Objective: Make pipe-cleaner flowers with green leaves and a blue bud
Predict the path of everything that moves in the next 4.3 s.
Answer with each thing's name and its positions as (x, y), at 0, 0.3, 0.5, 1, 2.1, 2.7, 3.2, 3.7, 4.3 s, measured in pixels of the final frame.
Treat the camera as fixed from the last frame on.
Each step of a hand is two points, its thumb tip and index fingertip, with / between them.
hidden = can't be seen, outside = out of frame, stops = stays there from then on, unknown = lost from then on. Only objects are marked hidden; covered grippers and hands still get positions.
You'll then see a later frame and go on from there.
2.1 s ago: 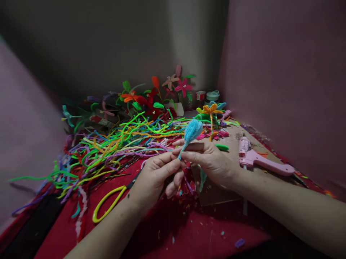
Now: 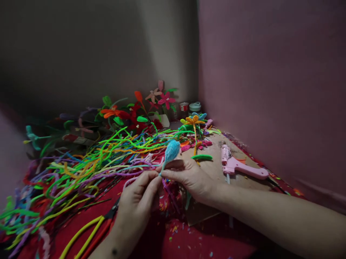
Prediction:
left hand: (163, 181)/(163, 182) (159, 186)/(163, 176) (159, 185)/(162, 177) (163, 176)/(160, 186) (163, 180)/(162, 188) (166, 181)/(167, 190) (161, 183)/(165, 175) (161, 184)/(165, 178) (162, 179)/(164, 186)
right hand: (162, 175)/(159, 173) (160, 177)/(161, 174) (159, 177)/(157, 176) (161, 176)/(157, 183) (159, 178)/(157, 183) (162, 174)/(156, 178) (162, 173)/(159, 180) (161, 175)/(157, 182) (161, 180)/(157, 175)

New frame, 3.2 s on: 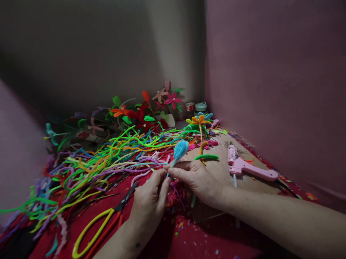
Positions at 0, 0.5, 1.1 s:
left hand: (168, 180)/(172, 172) (168, 180)/(172, 174) (169, 175)/(171, 182)

